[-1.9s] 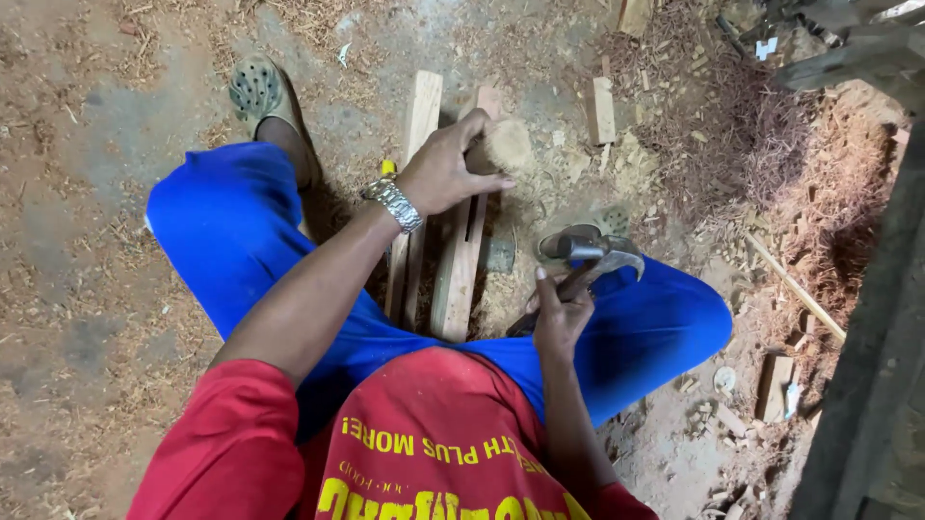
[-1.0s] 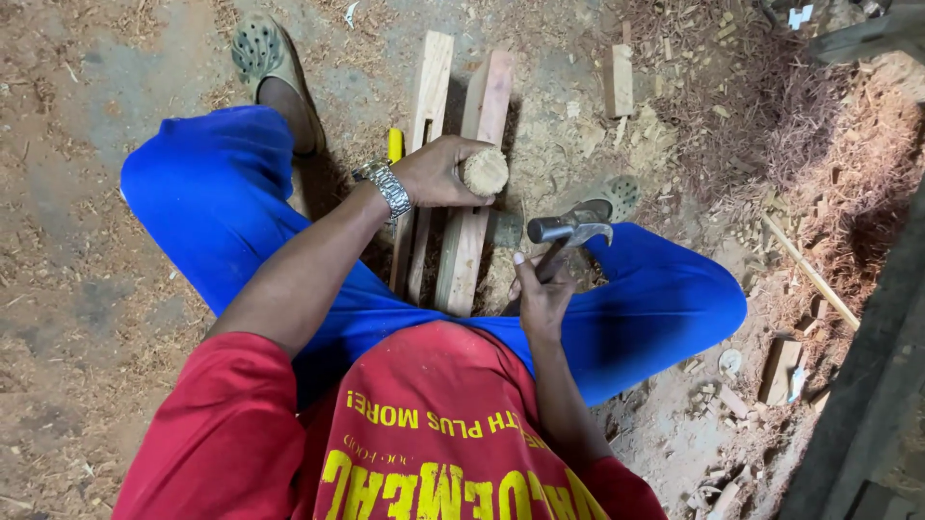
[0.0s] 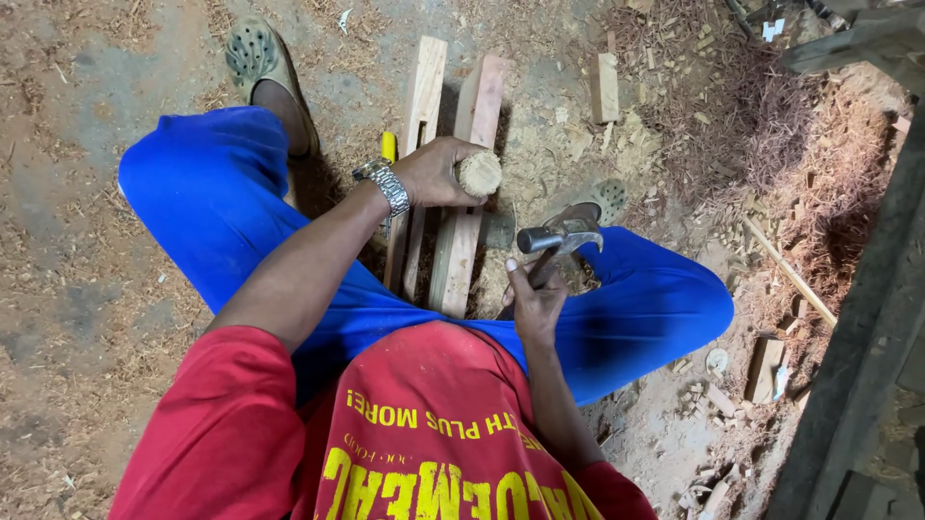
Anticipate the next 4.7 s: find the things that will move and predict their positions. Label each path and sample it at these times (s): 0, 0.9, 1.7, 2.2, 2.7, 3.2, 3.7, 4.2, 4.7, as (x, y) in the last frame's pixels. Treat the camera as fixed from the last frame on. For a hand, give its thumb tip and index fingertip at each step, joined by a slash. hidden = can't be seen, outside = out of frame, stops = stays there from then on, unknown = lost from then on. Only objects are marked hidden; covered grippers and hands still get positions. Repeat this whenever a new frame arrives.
claw hammer: (551, 254) (558, 252) (589, 232) (516, 185) (503, 185) (500, 191) (491, 188) (487, 196) (502, 198)
chisel with round wooden handle: (478, 173) (478, 143) (482, 152) hidden hidden hidden hidden hidden hidden
left hand: (484, 206)/(492, 169) (485, 178)/(478, 140) (487, 188)/(489, 153) (496, 193)/(487, 161) (493, 196)/(492, 173) (489, 196)/(485, 184) (474, 194)/(473, 180) (474, 196)/(470, 184) (483, 201)/(488, 182)
right hand: (511, 264)/(520, 276) (514, 263)/(521, 273) (534, 240)/(544, 248) (504, 227)/(525, 224) (503, 239)/(524, 222) (508, 247)/(524, 226) (508, 249)/(528, 225) (508, 262)/(524, 232) (518, 247)/(535, 222)

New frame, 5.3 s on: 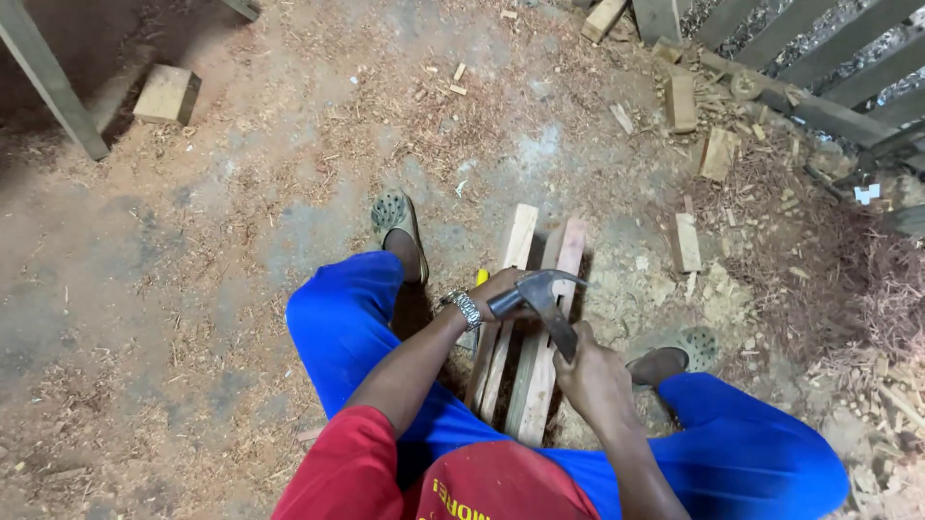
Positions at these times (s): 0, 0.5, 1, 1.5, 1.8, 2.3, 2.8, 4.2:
claw hammer: (546, 306) (551, 308) (560, 305) (568, 305) (592, 371) (560, 335) (617, 343) (617, 344)
chisel with round wooden handle: hidden hidden hidden hidden (508, 302) (509, 290) (552, 280) (542, 269)
left hand: (541, 314)/(543, 294) (542, 323)/(543, 306) (547, 304)/(557, 270) (536, 319)/(541, 295) (529, 326)/(521, 313) (529, 325)/(525, 308) (568, 315)/(564, 293) (556, 297)/(547, 268)
right hand: (559, 355)/(572, 341) (565, 349)/(578, 336) (564, 359)/(577, 338) (567, 357)/(594, 325) (575, 370)/(609, 336) (568, 369)/(599, 345) (588, 374)/(615, 369) (592, 373)/(619, 364)

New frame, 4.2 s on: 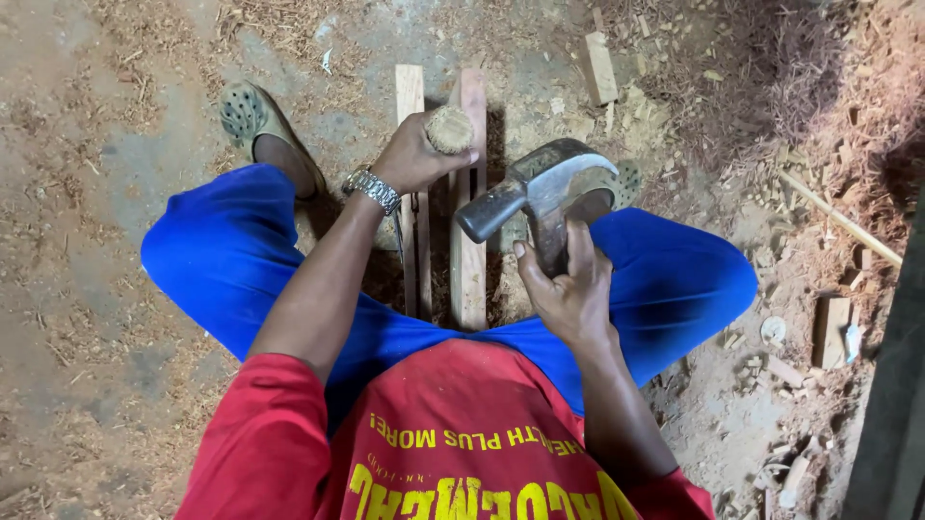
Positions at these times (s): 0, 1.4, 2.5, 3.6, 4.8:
claw hammer: (543, 205) (478, 149) (460, 164) (479, 173) (538, 183)
chisel with round wooden handle: (448, 131) (439, 124) hidden (431, 145) (448, 134)
left hand: (472, 162)/(455, 128) (473, 161)/(455, 148) (457, 180)/(457, 150) (457, 177)/(439, 138) (474, 164)/(469, 123)
right hand: (522, 248)/(549, 228) (494, 213)/(508, 176) (489, 226)/(503, 193) (482, 225)/(511, 186) (519, 233)/(537, 215)

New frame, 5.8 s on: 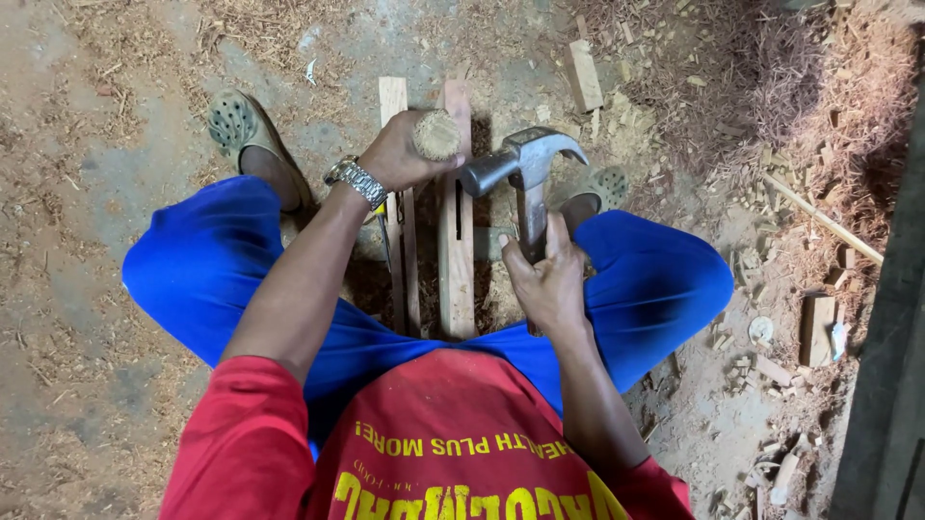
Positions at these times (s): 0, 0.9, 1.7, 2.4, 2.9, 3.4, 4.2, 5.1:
claw hammer: (530, 181) (505, 150) (435, 161) (484, 164) (529, 184) stops
chisel with round wooden handle: (435, 137) (422, 124) (399, 137) (421, 147) (441, 117) (429, 121) stops
left hand: (461, 169)/(440, 125) (442, 157)/(423, 101) (423, 174)/(416, 121) (451, 178)/(441, 148) (471, 160)/(440, 98) (454, 155)/(418, 89) stops
right hand: (509, 237)/(530, 229) (491, 206)/(515, 188) (467, 232)/(481, 196) (482, 224)/(497, 202) (507, 234)/(524, 228) (510, 234)/(524, 224) (517, 238)/(522, 220) (514, 233)/(523, 216)

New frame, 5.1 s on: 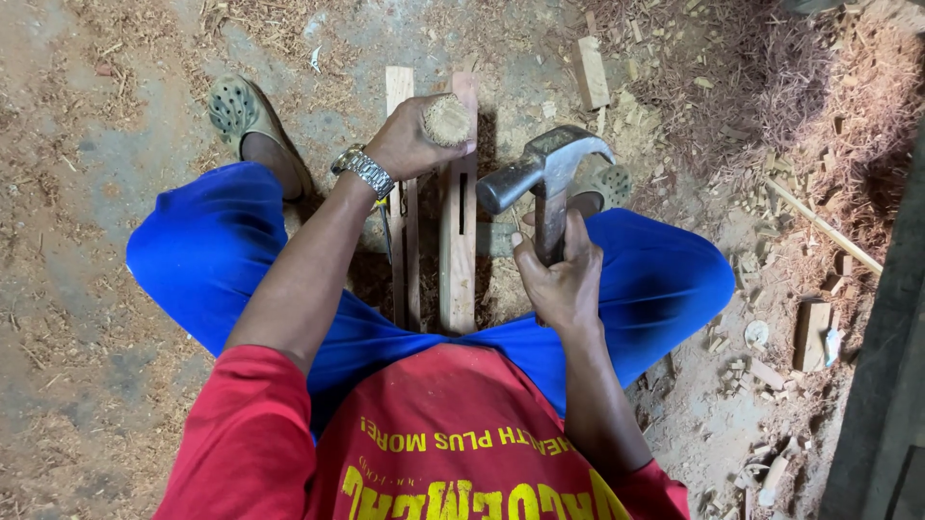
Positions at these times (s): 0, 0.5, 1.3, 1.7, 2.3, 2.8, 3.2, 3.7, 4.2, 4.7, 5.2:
claw hammer: (551, 188) (483, 144) (477, 146) (462, 146) (447, 155) (455, 151) (489, 160) (555, 229) (486, 162) (489, 173) (504, 180)
chisel with round wooden handle: (445, 121) (446, 115) (431, 116) (425, 115) (421, 120) (417, 125) (430, 131) (434, 137) (427, 137) (419, 118) (440, 161)
left hand: (473, 157)/(441, 92) (471, 155)/(441, 102) (462, 148)/(455, 115) (454, 152)/(440, 100) (446, 165)/(453, 113) (448, 163)/(449, 126) (461, 155)/(439, 108) (460, 166)/(446, 124) (459, 160)/(450, 128) (449, 144)/(443, 134) (459, 160)/(448, 118)
right hand: (527, 240)/(537, 224) (494, 206)/(504, 191) (488, 205)/(507, 174) (481, 210)/(500, 179) (483, 223)/(498, 179) (485, 216)/(501, 180) (484, 208)/(514, 172) (505, 220)/(529, 192) (485, 212)/(502, 187) (491, 240)/(501, 224) (493, 241)/(512, 231)

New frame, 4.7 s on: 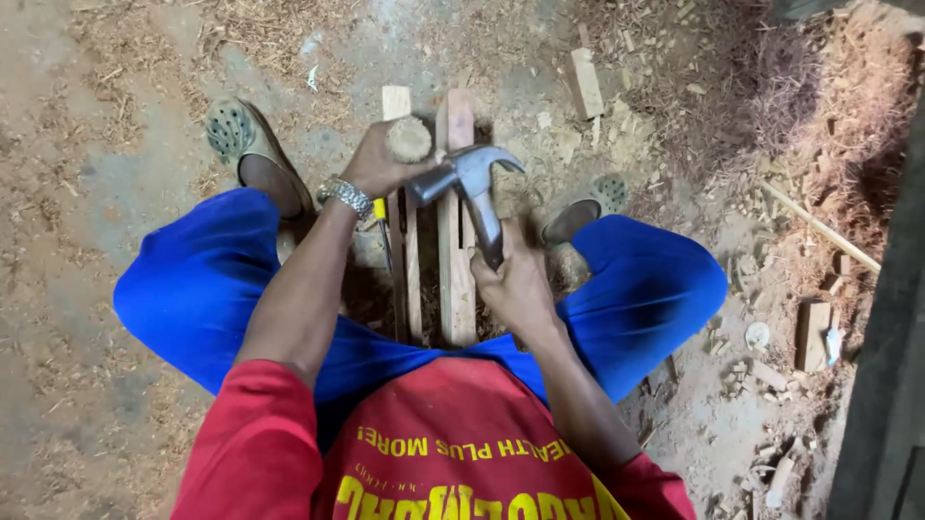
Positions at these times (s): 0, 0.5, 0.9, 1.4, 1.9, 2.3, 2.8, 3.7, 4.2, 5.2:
claw hammer: (476, 191) (490, 196) (505, 203) (533, 204) (534, 203) (539, 203) (537, 198) (468, 166) (437, 167) (471, 163)
chisel with round wooden handle: (408, 140) (430, 180) (424, 175) (428, 137) (426, 142) (428, 143) (430, 144) (424, 143) (409, 143) (401, 145)
left hand: (438, 163)/(431, 154) (448, 179)/(435, 139) (443, 166)/(425, 157) (457, 168)/(451, 136) (456, 172)/(431, 126) (460, 170)/(434, 124) (459, 171)/(443, 140) (450, 176)/(437, 128) (436, 185)/(439, 154) (408, 144)/(428, 137)
right hand: (481, 255)/(490, 239) (483, 256)/(501, 246) (492, 256)/(508, 249) (501, 254)/(515, 247) (503, 256)/(517, 246) (506, 254)/(519, 246) (505, 247)/(522, 237) (474, 224)/(485, 194) (464, 237)/(480, 203) (472, 222)/(495, 195)

